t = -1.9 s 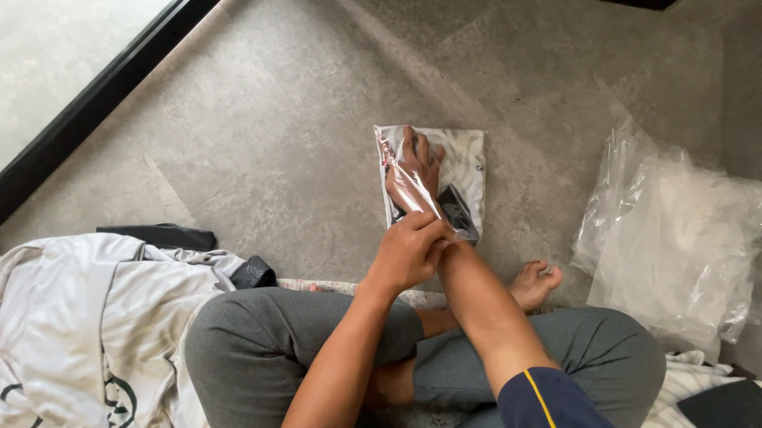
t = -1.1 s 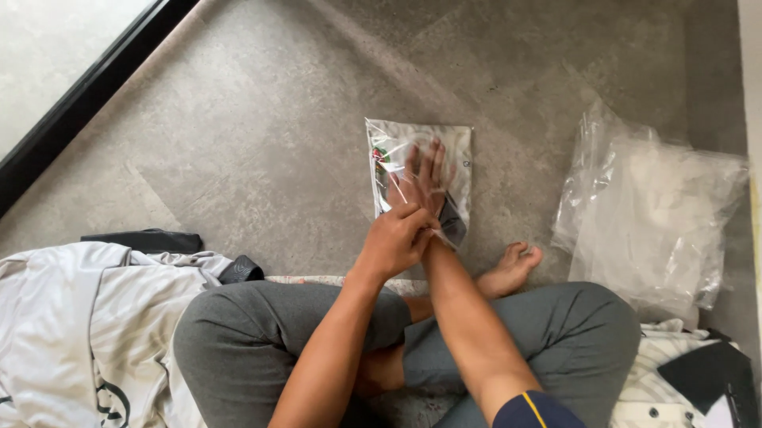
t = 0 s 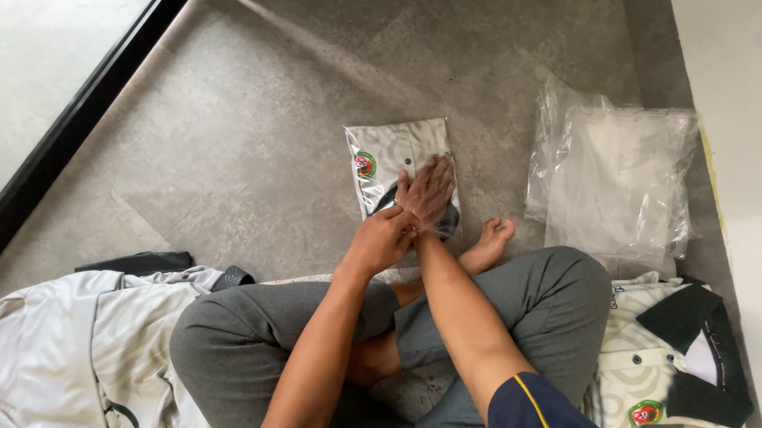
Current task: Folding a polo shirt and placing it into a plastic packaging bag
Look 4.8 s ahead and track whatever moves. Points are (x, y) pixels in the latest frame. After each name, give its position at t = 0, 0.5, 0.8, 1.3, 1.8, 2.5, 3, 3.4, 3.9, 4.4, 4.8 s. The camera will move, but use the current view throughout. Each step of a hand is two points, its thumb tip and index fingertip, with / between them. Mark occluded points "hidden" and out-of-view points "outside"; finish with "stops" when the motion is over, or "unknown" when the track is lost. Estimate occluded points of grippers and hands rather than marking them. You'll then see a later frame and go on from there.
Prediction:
folded polo shirt in clear plastic bag: (404, 176) (404, 187) (399, 190) (395, 176) (396, 184) (397, 182) (396, 183) (398, 190) (398, 187) (393, 195) (394, 193)
left hand: (416, 235)/(412, 229) (410, 233)/(406, 229) (404, 241)/(405, 236) (401, 232)/(397, 223) (362, 213)/(352, 204) (375, 206)/(353, 203) (366, 206)/(348, 198) (399, 218)/(381, 185) (408, 237)/(366, 194) (375, 199)/(339, 185) (355, 168)/(341, 174)
right hand: (400, 173)/(434, 156) (385, 202)/(400, 175) (364, 222)/(363, 193) (363, 206)/(365, 176) (378, 229)/(397, 191) (382, 237)/(411, 194) (372, 245)/(400, 202) (413, 262)/(411, 262) (404, 221)/(433, 194) (419, 198)/(433, 188) (432, 159)/(451, 146)

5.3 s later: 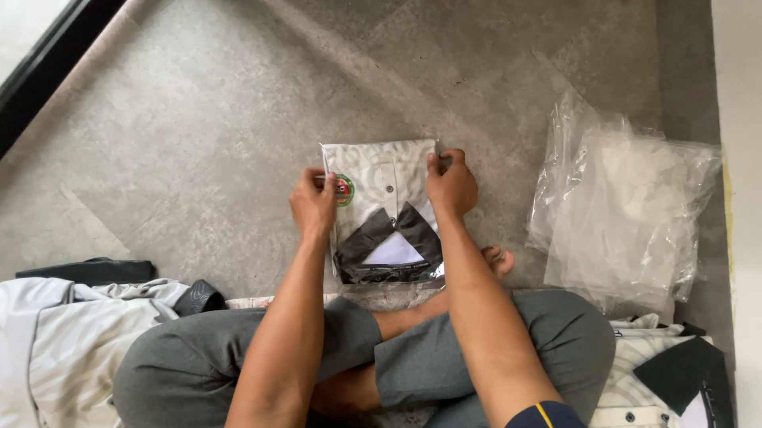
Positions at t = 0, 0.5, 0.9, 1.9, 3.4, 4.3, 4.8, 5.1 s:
folded polo shirt in clear plastic bag: (386, 210) (384, 206) (383, 206) (386, 208) (383, 167) (378, 164) (377, 170) (377, 175)
left hand: (331, 176)/(324, 173) (381, 197)/(375, 166) (389, 204)/(358, 159) (336, 172)/(320, 151) (327, 236)/(325, 226) (327, 229)/(322, 226) (330, 215)/(316, 209) (338, 222)/(309, 190)
right hand: (429, 158)/(443, 160) (370, 179)/(377, 151) (388, 174)/(410, 146) (430, 162)/(441, 140) (432, 225)/(445, 195) (433, 220)/(433, 215) (421, 207)/(433, 200) (431, 197)/(438, 190)

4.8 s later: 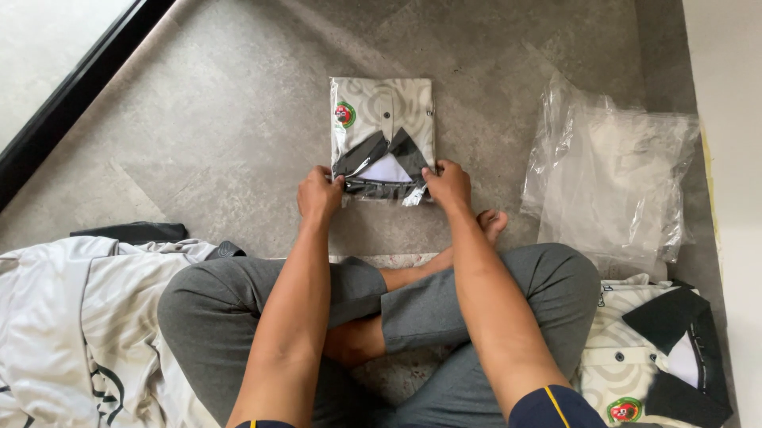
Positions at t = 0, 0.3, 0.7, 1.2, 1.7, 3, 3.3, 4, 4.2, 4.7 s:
folded polo shirt in clear plastic bag: (382, 138) (382, 141) (376, 147) (361, 151) (371, 149) (378, 156) (381, 150) (380, 149) stops
left hand: (341, 179)/(329, 175) (348, 180)/(323, 150) (392, 178)/(383, 151) (387, 198)/(378, 162) (382, 185)/(385, 171) (335, 179)/(309, 167) (333, 178)/(315, 161) (358, 236)/(345, 202) (355, 229)/(345, 199) (354, 227)/(336, 192)
right hand: (421, 170)/(433, 167) (431, 162)/(438, 159) (400, 188)/(412, 167) (398, 189)/(388, 174) (412, 183)/(403, 174) (420, 168)/(440, 154) (425, 167)/(445, 148) (363, 212)/(354, 195) (356, 211)/(343, 199) (348, 207)/(340, 192)

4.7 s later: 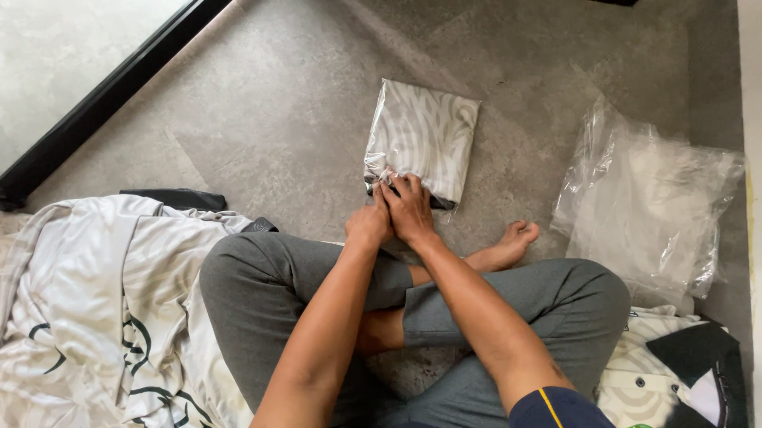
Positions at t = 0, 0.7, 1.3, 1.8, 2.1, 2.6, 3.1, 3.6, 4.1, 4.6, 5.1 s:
left hand: (387, 221)/(374, 185) (372, 187)/(374, 176) (373, 173)/(370, 178) (369, 177)/(372, 177) (373, 179)/(372, 179) (382, 183)/(376, 183) (378, 174)/(375, 180) (388, 178)/(383, 184) (387, 178)/(386, 184) (386, 180)/(389, 187) (386, 185)/(390, 188)
right hand: (386, 200)/(380, 184) (385, 221)/(371, 177) (388, 238)/(402, 189) (387, 236)/(401, 187) (385, 235)/(405, 185) (412, 207)/(418, 188) (434, 205)/(431, 198) (440, 198)/(453, 193) (447, 187)/(440, 191) (448, 193)/(440, 195) (444, 196)/(440, 195)

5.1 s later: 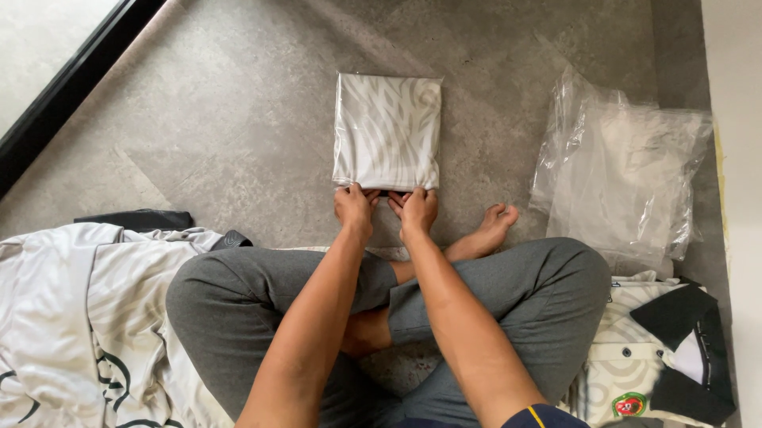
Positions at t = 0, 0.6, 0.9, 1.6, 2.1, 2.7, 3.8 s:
folded polo shirt in clear plastic bag: (387, 134) (386, 139) (384, 143) (385, 145) (384, 143) (385, 146) (386, 150)
left hand: (357, 183)/(362, 186) (357, 188)/(361, 193) (357, 196)/(361, 200) (352, 203)/(360, 188) (345, 194)/(348, 191) (352, 217)/(354, 201) (345, 208)/(337, 204)
right hand: (418, 188)/(414, 187) (417, 189)/(418, 191) (414, 194)/(410, 198) (405, 203)/(409, 178) (419, 200)/(416, 187) (416, 213)/(418, 199) (437, 204)/(440, 196)

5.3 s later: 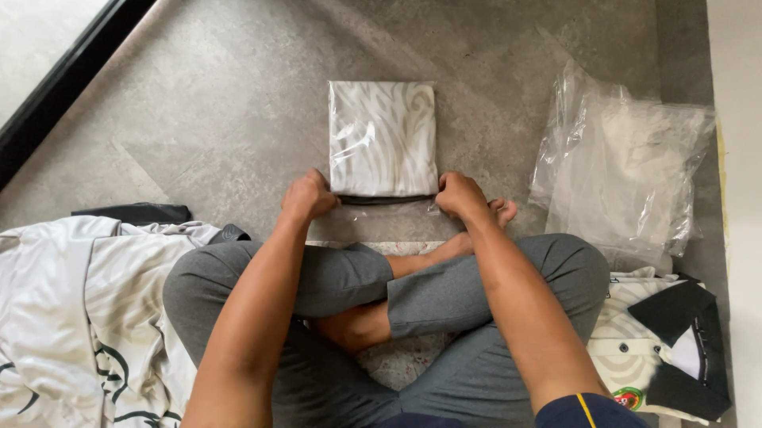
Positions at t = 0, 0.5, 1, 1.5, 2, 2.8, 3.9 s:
left hand: (337, 199)/(320, 193) (341, 200)/(339, 203) (337, 206)/(310, 189) (331, 210)/(336, 208) (331, 211)/(336, 211) (334, 204)/(331, 202) (334, 191)/(330, 192)
right hand: (444, 200)/(440, 192) (413, 199)/(418, 194) (429, 205)/(445, 185) (438, 206)/(433, 200) (435, 214)/(434, 207) (439, 202)/(438, 199) (442, 186)/(446, 180)

